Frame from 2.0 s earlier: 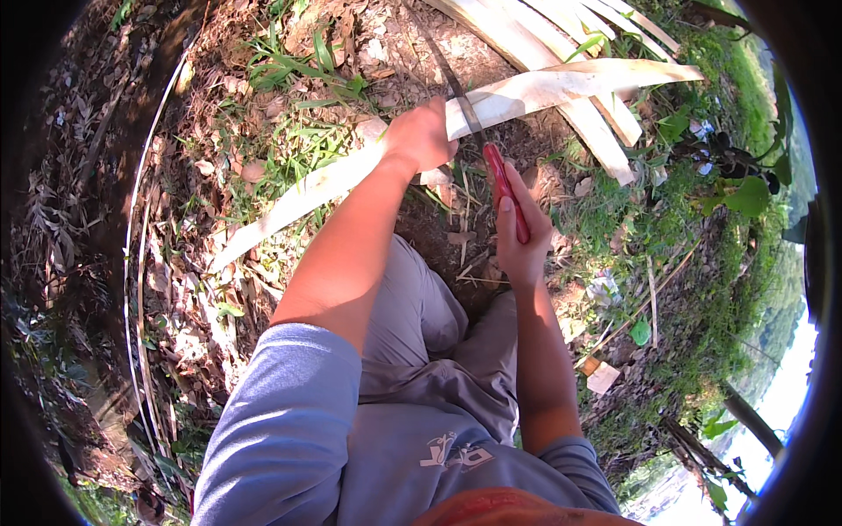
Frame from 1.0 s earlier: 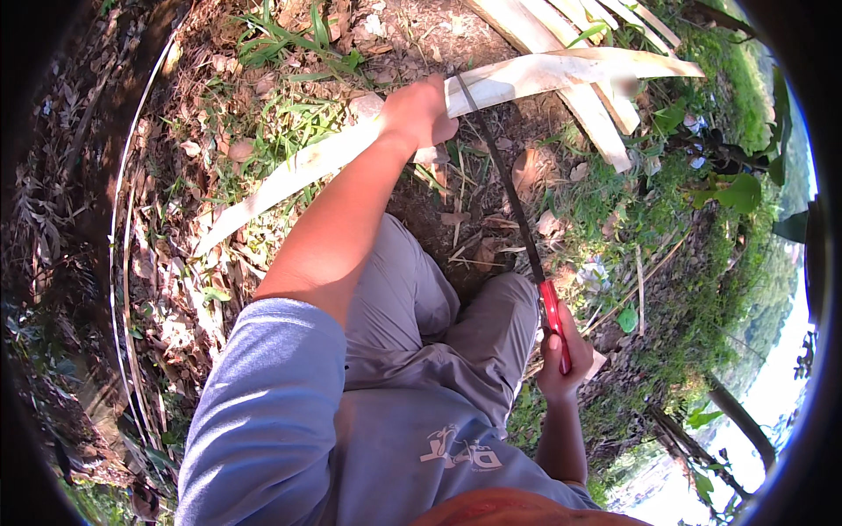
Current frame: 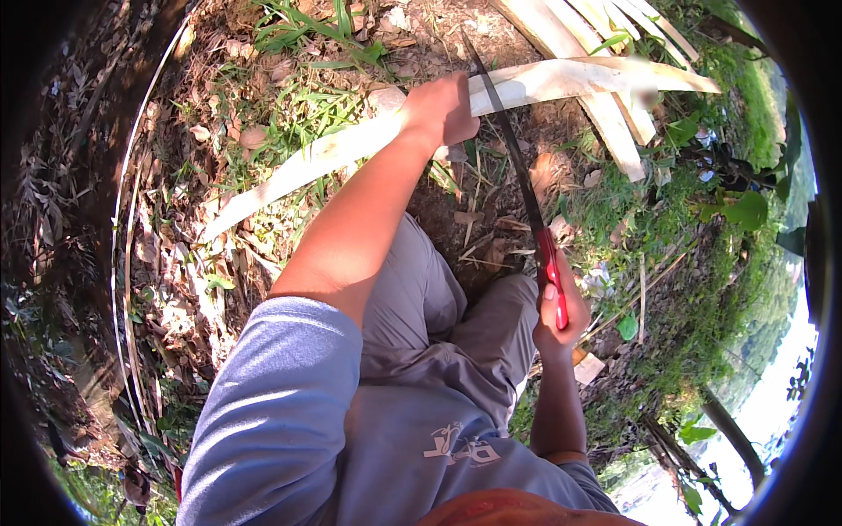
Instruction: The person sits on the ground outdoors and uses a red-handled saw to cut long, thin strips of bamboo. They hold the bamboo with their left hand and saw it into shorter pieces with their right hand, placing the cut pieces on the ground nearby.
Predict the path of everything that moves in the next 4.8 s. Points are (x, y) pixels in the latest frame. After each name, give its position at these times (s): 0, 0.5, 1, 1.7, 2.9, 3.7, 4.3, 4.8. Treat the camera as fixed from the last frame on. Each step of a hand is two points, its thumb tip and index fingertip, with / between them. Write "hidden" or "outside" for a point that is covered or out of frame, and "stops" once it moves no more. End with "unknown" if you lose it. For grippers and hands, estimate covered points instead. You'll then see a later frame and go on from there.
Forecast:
red-handled saw: (524, 181) (524, 202) (494, 60) (499, 93) (536, 221) (539, 221) (533, 223) (489, 48)
right hand: (547, 284)/(561, 251) (540, 300)/(549, 273) (509, 113)/(515, 84) (524, 159)/(528, 128) (557, 330)/(567, 301) (558, 334)/(567, 304) (549, 337)/(562, 304) (506, 103)/(512, 75)

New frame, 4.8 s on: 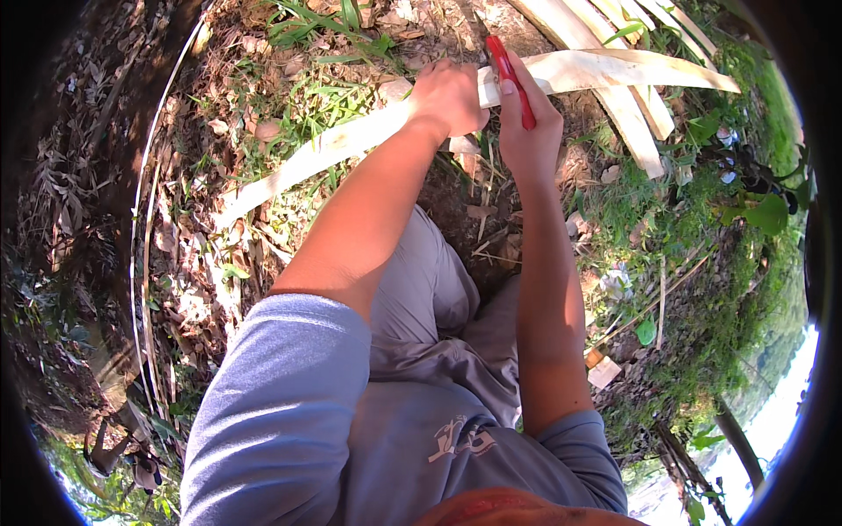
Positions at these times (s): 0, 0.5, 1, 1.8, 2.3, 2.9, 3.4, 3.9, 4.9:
red-handled saw: (488, 37) (545, 212) (493, 69) (498, 80) (543, 242) (523, 211) (515, 125) (520, 166) (499, 59)
right hand: (509, 92)/(514, 63) (562, 329)/(577, 294) (520, 139)/(527, 107) (519, 154)/(531, 119) (551, 347)/(570, 318) (535, 301)/(549, 271) (533, 206)/(545, 174) (541, 261)/(554, 228) (520, 130)/(530, 99)

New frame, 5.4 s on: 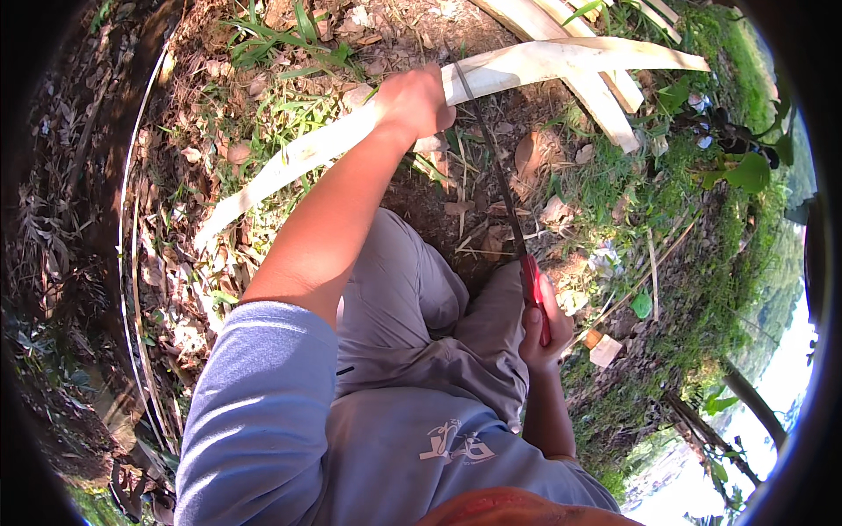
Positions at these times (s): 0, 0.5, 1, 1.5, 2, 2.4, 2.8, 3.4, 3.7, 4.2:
red-handled saw: (508, 204) (489, 138) (477, 108) (517, 249) (455, 55) (514, 206) (476, 102) (483, 112) (462, 64) (463, 63)
right hand: (531, 302)/(541, 268) (512, 219)/(520, 185) (500, 187)/(508, 152) (530, 337)/(538, 306) (484, 122)/(488, 89) (543, 320)/(552, 285) (509, 180)/(511, 144) (511, 189)/(517, 152) (484, 124)/(485, 92) (481, 124)/(486, 91)

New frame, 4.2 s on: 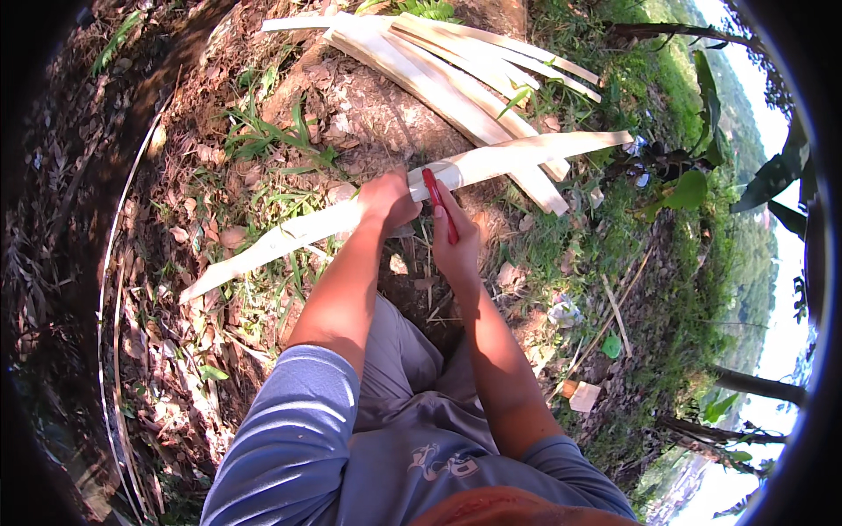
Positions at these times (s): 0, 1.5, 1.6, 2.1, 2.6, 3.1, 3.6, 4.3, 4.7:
red-handled saw: (422, 163) (460, 249) (463, 255) (432, 191) (434, 194) (467, 262) (427, 184) stops
right hand: (438, 210)/(441, 184) (493, 317)/(495, 288) (500, 326)/(501, 295) (464, 247)/(460, 225) (472, 248)/(466, 225) (506, 334)/(504, 307) (457, 236)/(453, 210) (464, 233)/(460, 209) (454, 224)/(450, 203)

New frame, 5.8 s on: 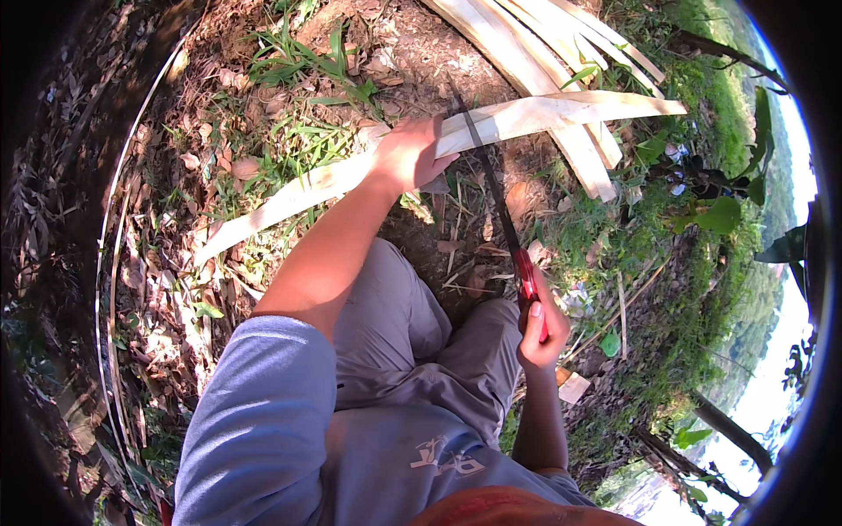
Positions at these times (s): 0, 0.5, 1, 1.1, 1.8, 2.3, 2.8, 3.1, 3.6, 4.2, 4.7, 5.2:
red-handled saw: (503, 210) (489, 178) (494, 158) (494, 163) (493, 252) (497, 246) (481, 206) (433, 95) (492, 230) (466, 183) (450, 136) (483, 247)
long pale bamboo strip: (442, 138) (438, 138) (441, 138) (439, 136) (421, 137) stops
left hand: (452, 157)/(440, 120) (452, 156)/(435, 129) (455, 155)/(438, 127) (451, 152)/(433, 125) (425, 156)/(414, 113) (421, 155)/(415, 116) (426, 157)/(417, 121) (429, 154)/(421, 119) (434, 160)/(420, 123) (426, 157)/(412, 122) (414, 161)/(409, 124) (415, 159)/(409, 125)
right hand: (532, 291)/(532, 260) (521, 254)/(519, 227) (532, 220)/(526, 193) (525, 228)/(521, 201) (520, 346)/(524, 314) (520, 349)/(529, 314) (514, 282)/(517, 251) (456, 152)/(458, 121) (521, 321)/(527, 293) (493, 256)/(496, 227) (462, 205)/(469, 170) (496, 338)/(508, 304)

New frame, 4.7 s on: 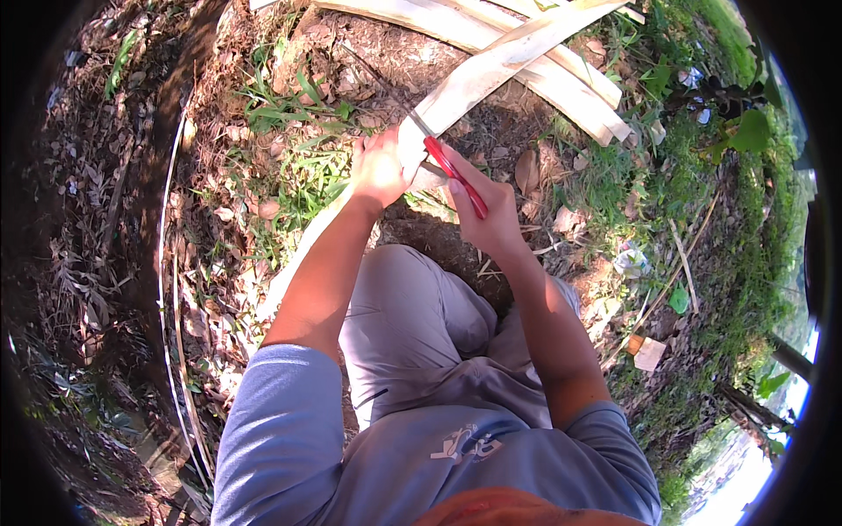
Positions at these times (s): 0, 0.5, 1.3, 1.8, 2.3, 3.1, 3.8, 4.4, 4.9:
red-handled saw: (421, 129) (490, 225) (472, 202) (412, 110) (507, 226) (501, 222) (448, 154) (441, 137) (493, 222)
left hand: (413, 161)/(397, 129) (412, 160)/(397, 130) (411, 162)/(395, 129) (427, 158)/(402, 127) stops
right hand: (455, 190)/(451, 154) (529, 316)/(531, 278) (517, 278)/(516, 242) (448, 161)/(444, 131) (548, 324)/(552, 293) (537, 318)/(545, 286) (489, 218)/(489, 187) (477, 196)/(479, 167) (534, 309)/(539, 275)

